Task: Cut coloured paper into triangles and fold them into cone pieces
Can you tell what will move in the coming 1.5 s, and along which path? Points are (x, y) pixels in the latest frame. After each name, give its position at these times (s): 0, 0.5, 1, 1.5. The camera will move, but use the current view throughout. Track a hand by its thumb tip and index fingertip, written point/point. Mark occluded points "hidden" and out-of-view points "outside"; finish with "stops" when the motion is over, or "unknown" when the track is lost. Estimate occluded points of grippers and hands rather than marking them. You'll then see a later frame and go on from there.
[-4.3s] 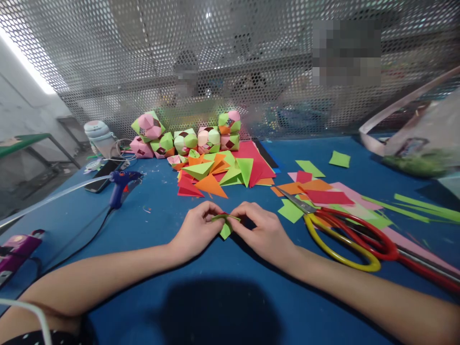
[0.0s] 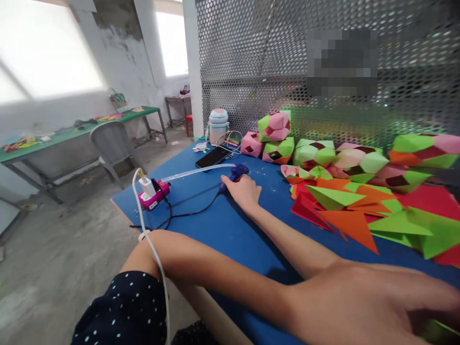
blue hot glue gun: (236, 174) (277, 188) (363, 198) outside
right hand: (224, 176)/(233, 182) (264, 185)/(266, 192) (343, 197)/(341, 205) (417, 266)/(378, 271)

